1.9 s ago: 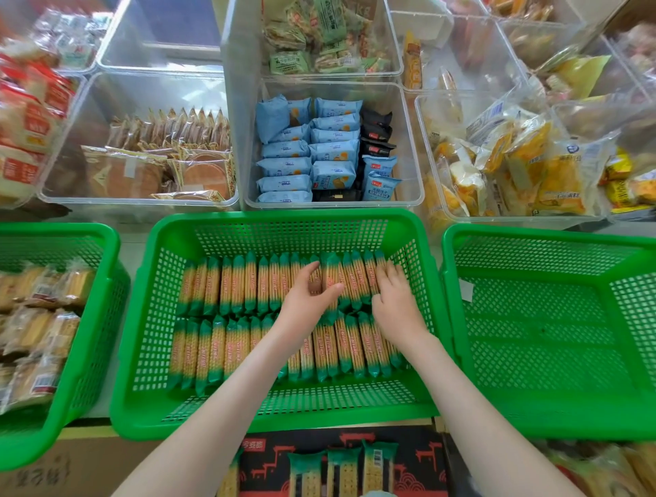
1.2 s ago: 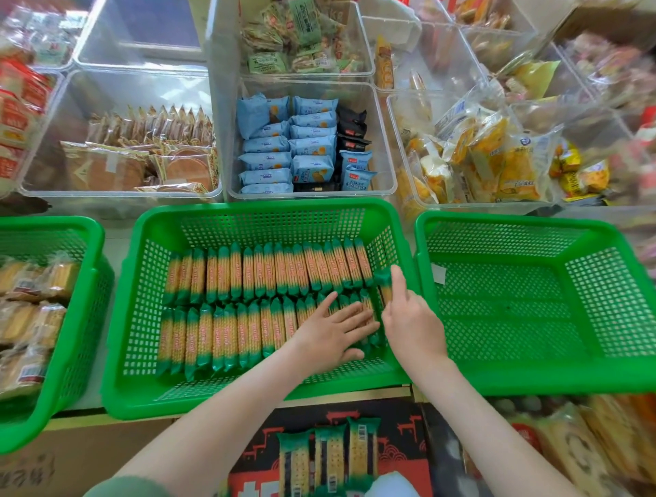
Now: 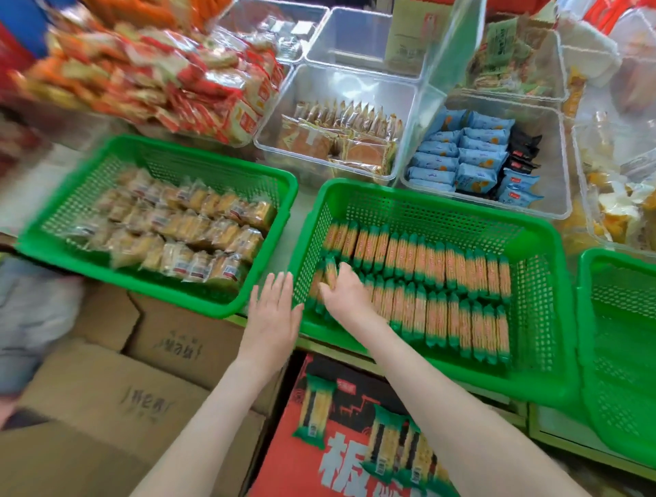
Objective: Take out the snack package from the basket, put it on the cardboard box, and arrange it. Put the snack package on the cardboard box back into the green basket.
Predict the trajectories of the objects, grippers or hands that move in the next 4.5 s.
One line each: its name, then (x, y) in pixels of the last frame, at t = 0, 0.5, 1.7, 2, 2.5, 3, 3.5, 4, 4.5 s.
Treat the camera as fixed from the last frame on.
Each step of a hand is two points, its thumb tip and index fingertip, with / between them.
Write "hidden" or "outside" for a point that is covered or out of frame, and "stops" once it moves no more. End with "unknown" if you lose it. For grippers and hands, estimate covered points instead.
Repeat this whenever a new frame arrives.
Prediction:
green-ended cracker packs: (328, 279) (312, 279) stops
green-ended cracker packs: (316, 410) (316, 410) (329, 373) (356, 286) (329, 284) stops
bunch of green-ended cracker packs: (408, 453) (408, 453) (408, 453) (408, 453) (408, 453) (408, 453) (435, 457) (447, 456) (422, 358)
left hand: (300, 303)/(287, 284) (288, 369)/(270, 339) (319, 401)/(320, 375) (332, 288)/(347, 288) (308, 290)/(301, 259) (311, 316)/(313, 286) (386, 489)/(424, 458) (441, 476)/(457, 444) (408, 368)/(416, 341)
right hand: (322, 282)/(336, 267) (329, 316)/(326, 285) (315, 405)/(348, 344) (335, 309)/(375, 262) (321, 285)/(353, 269) (340, 310)/(352, 280) (435, 476)/(453, 440) (453, 471)/(476, 440) (397, 377)/(435, 332)

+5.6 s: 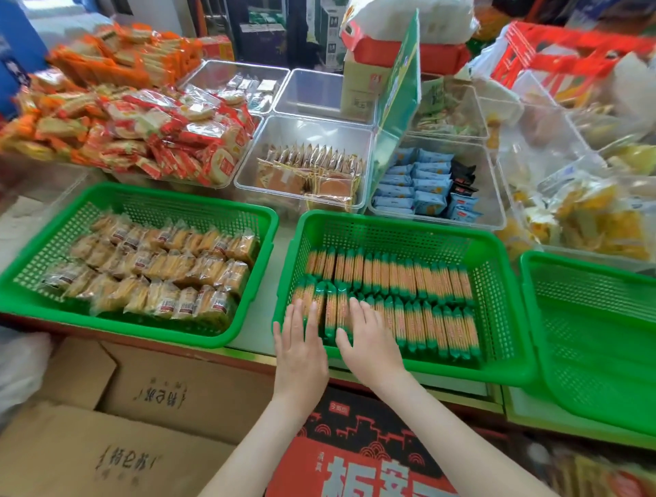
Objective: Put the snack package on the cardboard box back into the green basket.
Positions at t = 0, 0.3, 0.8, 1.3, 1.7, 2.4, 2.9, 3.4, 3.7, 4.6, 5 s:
clear biscuit packet with red label: outside outside outside (606, 482) (614, 486) (584, 336) (546, 364) (525, 358) (523, 356) (511, 354) (511, 354)
clear biscuit packet with red label: outside outside outside outside outside (652, 349) (591, 364) (559, 323) (521, 309) stops
clear biscuit packet with red label: hidden hidden hidden hidden hidden (586, 495) (586, 495) (586, 495) (586, 495) (587, 484) (575, 474)
left hand: (318, 350)/(312, 307) (417, 416)/(428, 373) outside outside/(646, 480) outside/(635, 467) (606, 374)/(601, 322) (558, 353)/(555, 319) (533, 351)/(522, 318) (533, 350)/(521, 316) outside/(619, 473) outside/(608, 457)
right hand: (339, 324)/(354, 292) (452, 402)/(460, 357) outside outside outside outside (601, 364)/(599, 360) (565, 324)/(567, 324) (528, 320)/(517, 300) outside outside

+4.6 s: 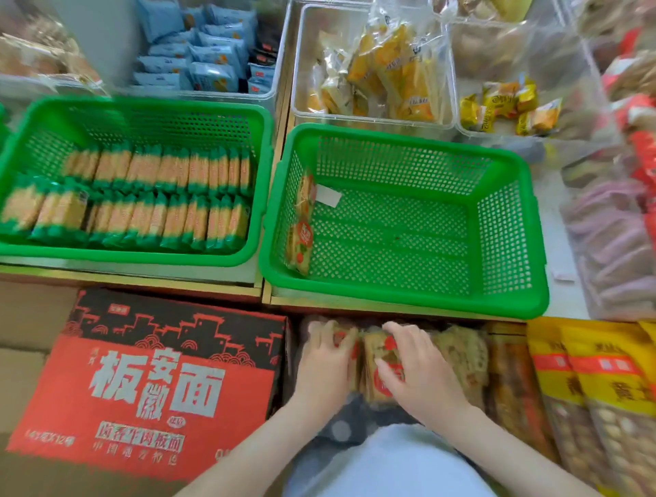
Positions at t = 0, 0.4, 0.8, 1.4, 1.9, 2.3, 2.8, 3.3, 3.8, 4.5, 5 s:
clear biscuit packet with red label: (343, 348) (336, 342) (333, 302) (310, 237) stops
clear biscuit packet with red label: (381, 364) (383, 352) (381, 310) (323, 238) (322, 217) (328, 207) (314, 196) stops
clear biscuit packet with red label: hidden hidden (336, 358) (336, 358) (336, 358) (336, 358) (336, 358) (340, 338) (336, 347) (330, 295) (326, 258)
clear biscuit packet with red label: hidden hidden (389, 366) (389, 366) (389, 366) (389, 366) (389, 366) (382, 359) (381, 360) (353, 224) (340, 254)
left hand: (343, 366)/(351, 335) (347, 360)/(346, 323) (338, 312)/(321, 290) (303, 246)/(303, 230) (304, 236)/(285, 205) (307, 246)/(286, 219) (303, 234)/(289, 212) (342, 382)/(351, 350) (349, 372)/(349, 330) (309, 236)/(288, 201) (308, 245)/(299, 205)
right hand: (376, 359)/(383, 327) (386, 377)/(403, 327) (383, 344)/(397, 291) (314, 250)/(320, 232) (311, 216)/(329, 195) (322, 203)/(340, 190) (328, 215)/(336, 195) (370, 385)/(385, 337) (375, 374)/(405, 325) (326, 219)/(352, 205) (321, 246)/(340, 224)

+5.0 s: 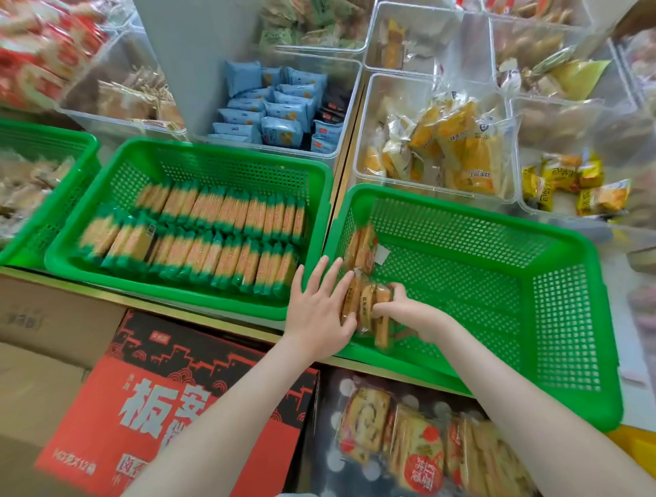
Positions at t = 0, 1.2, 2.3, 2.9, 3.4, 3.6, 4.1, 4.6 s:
clear biscuit packet with red label: (382, 315) (380, 265) stops
clear biscuit packet with red label: (364, 422) (371, 422) (353, 369) (372, 301) (378, 325) stops
clear biscuit packet with red label: (417, 452) (406, 445) (435, 323) (384, 335) (409, 331) (389, 327) (394, 328) (394, 328)
left hand: (356, 308)/(351, 266) (366, 430)/(379, 404) (345, 410)/(366, 353) (378, 319)/(364, 277) (364, 319)/(351, 299) (363, 313)/(349, 294) (363, 446)/(366, 406) (362, 446)/(362, 399)
right hand: (367, 308)/(386, 283) (408, 446)/(423, 411) (431, 337)/(464, 300) (386, 299)/(387, 289) (389, 323)/(415, 307) (376, 325)/(398, 308) (402, 465)/(415, 414) (392, 456)/(429, 410)

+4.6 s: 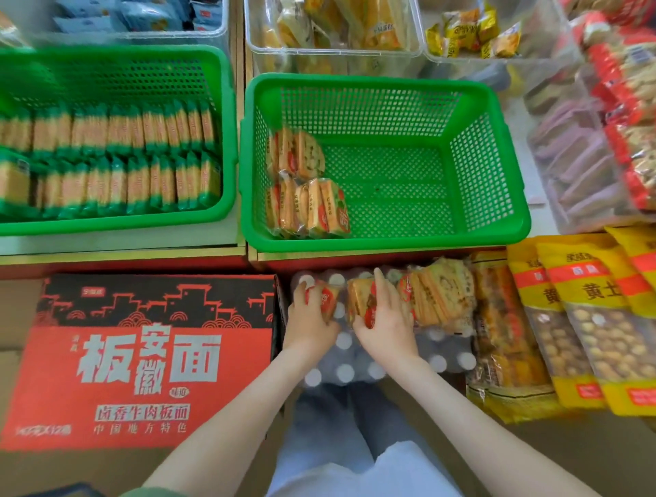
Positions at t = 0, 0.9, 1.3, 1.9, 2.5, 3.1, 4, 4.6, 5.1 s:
clear biscuit packet with red label: (324, 301) (326, 198) (338, 206) stops
clear biscuit packet with red label: (364, 301) (370, 181) (355, 202) (355, 207) (361, 202) stops
clear biscuit packet with red label: hidden (367, 307) (367, 307) (367, 307) (365, 295) (362, 295) (342, 187) (378, 200) (375, 204)
clear biscuit packet with red label: hidden (412, 300) (412, 300) (412, 300) (412, 300) (416, 298) (369, 204) (410, 190) (394, 209)
left hand: (330, 319)/(321, 283) (338, 196)/(346, 177) (332, 213)/(324, 172) (324, 211)/(324, 172) (381, 308)/(390, 272) (362, 314)/(369, 273) (354, 193)/(336, 149) (390, 201)/(382, 167) (412, 237)/(417, 225)
right hand: (355, 313)/(378, 266) (363, 176)/(359, 170) (343, 196)/(368, 179) (346, 211)/(364, 190) (446, 299)/(466, 254) (438, 303)/(451, 266) (373, 216)/(385, 194) (393, 189)/(405, 164) (458, 206)/(460, 186)

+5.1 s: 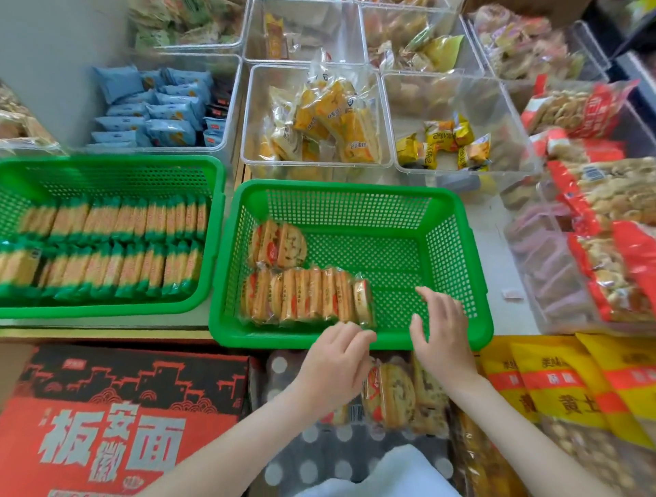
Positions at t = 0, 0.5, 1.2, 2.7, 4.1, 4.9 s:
clear biscuit packet with red label: (336, 415) (335, 381) (373, 408) (369, 290) stops
clear biscuit packet with red label: (387, 395) (386, 392) (397, 399) (382, 296) stops
clear biscuit packets with red labels: (429, 389) (429, 389) (429, 389) (427, 388) (440, 303) (388, 302)
left hand: (364, 343)/(370, 331) (343, 395)/(344, 363) (388, 421)/(376, 379) (394, 364)/(396, 361) (427, 297)/(424, 272) (385, 351)/(368, 286)
right hand: (415, 311)/(418, 289) (386, 399)/(400, 358) (379, 398)/(391, 347) (435, 363)/(435, 350) (429, 311)/(428, 277) (372, 305)/(403, 275)

